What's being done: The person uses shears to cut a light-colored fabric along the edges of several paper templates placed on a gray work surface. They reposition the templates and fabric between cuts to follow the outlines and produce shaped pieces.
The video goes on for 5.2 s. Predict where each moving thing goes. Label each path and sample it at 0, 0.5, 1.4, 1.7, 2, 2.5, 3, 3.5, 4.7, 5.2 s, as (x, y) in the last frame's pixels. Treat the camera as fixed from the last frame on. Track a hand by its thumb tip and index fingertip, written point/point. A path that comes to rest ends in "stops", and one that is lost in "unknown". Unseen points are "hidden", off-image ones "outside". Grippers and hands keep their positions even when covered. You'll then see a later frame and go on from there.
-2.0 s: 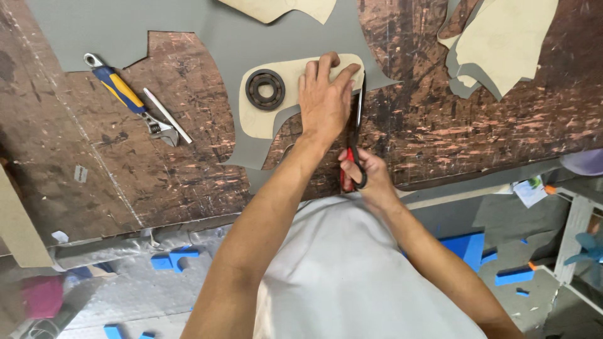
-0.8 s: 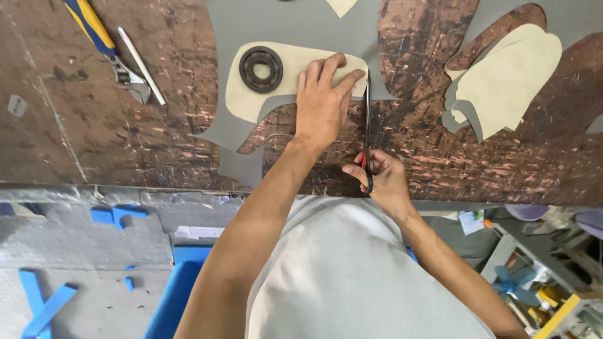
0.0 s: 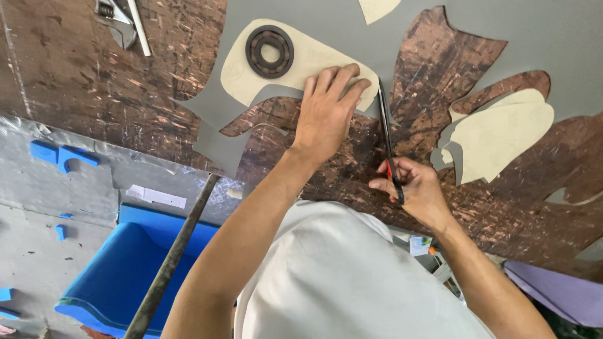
black shears with red handle: (388, 143) (413, 129) (418, 100) (419, 99) (418, 103) (418, 100) (414, 90) (399, 76) (362, 51) (358, 37)
left hand: (355, 102)/(366, 82) (356, 100)/(362, 77) (358, 98)/(353, 76) (358, 100)/(354, 76) (349, 108)/(362, 77) (349, 106)/(361, 75) (358, 99)/(350, 84) (357, 99)/(349, 89) (354, 98)/(347, 86) (354, 97)/(346, 84)
right hand: (371, 186)/(379, 174) (413, 174)/(416, 160) (430, 149)/(431, 126) (432, 148)/(435, 126) (429, 153)/(430, 129) (431, 149)/(434, 125) (431, 138)/(432, 111) (418, 127)/(421, 102) (377, 103)/(393, 80) (379, 89)/(387, 61)

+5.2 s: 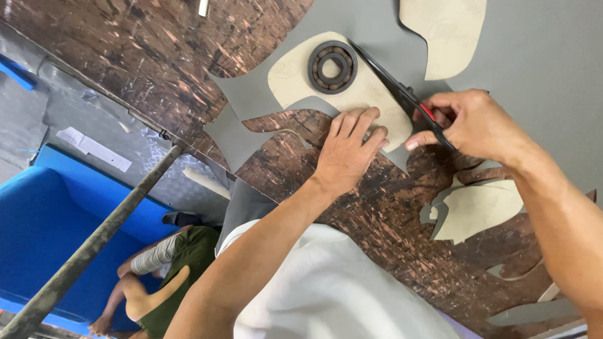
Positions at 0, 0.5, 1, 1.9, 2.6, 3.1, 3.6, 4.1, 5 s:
black shears with red handle: (407, 94) (411, 90) (420, 189) (412, 184) (410, 183) (405, 177) (415, 185) (409, 177) (402, 157)
left hand: (385, 145)/(384, 132) (383, 143)/(383, 130) (380, 133)/(379, 124) (371, 120)/(375, 109) (374, 120)/(380, 106) (374, 122)/(377, 107) (402, 128)/(391, 109) (402, 131)/(395, 108) (400, 130)/(399, 103)
right hand: (411, 147)/(422, 124) (423, 144)/(427, 123) (434, 235)/(424, 213) (422, 228)/(417, 206) (412, 226)/(417, 210) (408, 219)/(412, 202) (403, 207)/(410, 193) (398, 198)/(403, 182) (394, 179)/(395, 166)

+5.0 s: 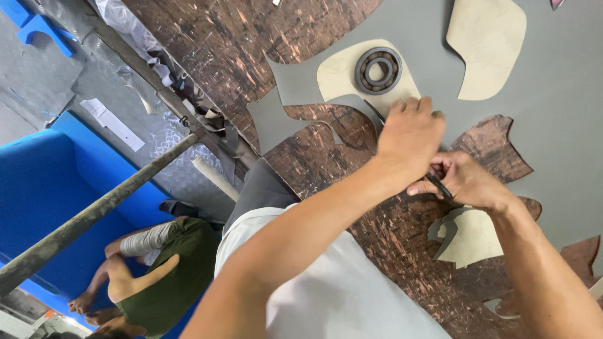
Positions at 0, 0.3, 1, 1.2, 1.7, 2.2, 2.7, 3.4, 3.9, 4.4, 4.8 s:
black shears with red handle: (424, 172) (405, 145) (420, 123) (424, 115) (426, 98) (411, 91) (401, 89) (384, 142) (416, 214) (404, 215) (369, 187)
dark metal ball bearing: (378, 71) (378, 71) (378, 71) (378, 71) (378, 71) (378, 71) (378, 71) (378, 71) (376, 62) (410, 117) (405, 119)
left hand: (428, 145)/(431, 120) (358, 111)/(351, 92) (363, 114)/(346, 80) (364, 115)/(346, 80) (364, 115)/(346, 80) (365, 114)/(345, 79) (362, 128)/(336, 65) (356, 103)/(337, 61) (379, 91)/(376, 32) (404, 141)/(418, 95) (337, 106)/(334, 78)
right hand: (414, 192)/(415, 181) (414, 189)/(414, 176) (434, 163)/(439, 147) (444, 153)/(446, 137) (464, 131)/(461, 111) (453, 121)/(446, 102) (444, 121)/(437, 99) (392, 177)/(395, 160) (401, 243)/(415, 231) (388, 250)/(403, 243) (357, 221)/(367, 212)

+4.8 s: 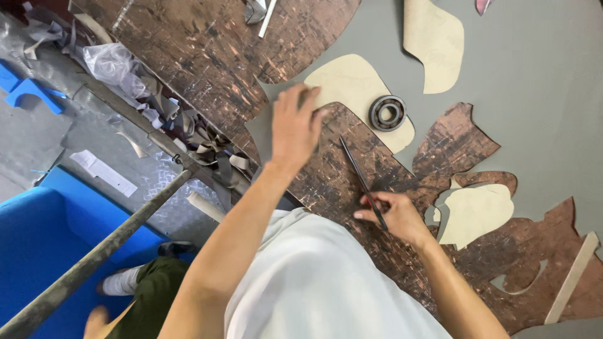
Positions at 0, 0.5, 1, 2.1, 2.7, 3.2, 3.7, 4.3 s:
black shears with red handle: (363, 184) (340, 151) (339, 151) (325, 150) (309, 162) (288, 157) (273, 140) (260, 129)
gray fabric scrap with thin cream tail: (273, 94) (298, 117) (298, 120) (298, 120) (295, 120) (292, 108) (282, 109) (275, 103)
left hand: (324, 112)/(318, 88) (298, 116)/(311, 93) (293, 115)/(309, 91) (288, 105)/(311, 91) (287, 102)/(313, 85) (305, 102)/(316, 79) (285, 105)/(309, 91) (268, 99)/(315, 86)
right hand: (358, 216)/(365, 208) (336, 189)/(345, 178) (334, 190)/(345, 179) (313, 184)/(323, 179) (291, 189)/(300, 183) (265, 178)/(272, 175) (240, 161)/(249, 161) (221, 140)/(230, 143)

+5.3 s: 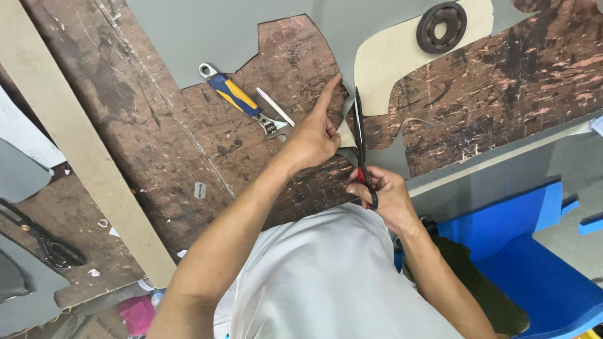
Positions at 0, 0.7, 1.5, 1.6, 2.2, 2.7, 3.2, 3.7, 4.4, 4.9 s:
black shears with red handle: (361, 149) (356, 141) (341, 127) (339, 125) (328, 105) (325, 98) (442, 59) (450, 19) outside outside
dark metal ball bearing: (441, 28) (441, 28) (441, 28) (441, 28) (441, 28) (441, 28) (441, 28) (467, 20) outside outside
cream curved template piece: (403, 50) (403, 50) (403, 50) (403, 50) (403, 50) (403, 50) (403, 50) (430, 28) (481, 73) (481, 73)
gray fabric scrap with thin cream tail: (345, 132) (334, 136) (317, 134) (315, 131) (302, 121) (296, 119) (355, 103) (341, 75) stops
left hand: (337, 139)/(336, 73) (323, 143)/(324, 80) (306, 140)/(309, 84) (304, 139)/(307, 85) (287, 134)/(294, 86) (285, 135)/(287, 87) (358, 109)/(357, 80) (412, 61)/(399, 25) (341, 5)/outside outside
right hand: (349, 188)/(352, 179) (338, 179)/(341, 170) (317, 157)/(321, 154) (315, 156)/(318, 153) (305, 130)/(301, 130) (303, 122)/(294, 128) (420, 101)/(463, 66) (456, 50)/outside outside outside

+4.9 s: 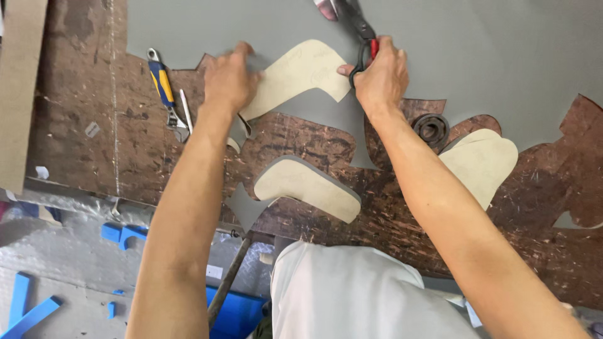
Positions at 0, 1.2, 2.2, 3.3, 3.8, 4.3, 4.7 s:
black shears with red handle: (362, 30) (429, 115) (435, 110) (367, 63) (328, 200) (306, 159) (305, 158)
dark metal ball bearing: (430, 130) (428, 136) (433, 132) (330, 71) (330, 71) hidden hidden
cream curved template piece: (301, 72) (314, 73) (308, 77) (297, 78) stops
left hand: (260, 72)/(249, 51) (338, 113)/(340, 84) (333, 115)/(337, 87) (331, 115)/(318, 96) (341, 98)/(353, 80) (350, 110)/(360, 96) (349, 111)/(361, 95)
right hand: (338, 68)/(374, 49) (405, 144)/(449, 117) (411, 143)/(453, 115) (348, 111)/(375, 72) (313, 234)/(317, 222) (271, 166)/(280, 166) (269, 161)/(277, 166)

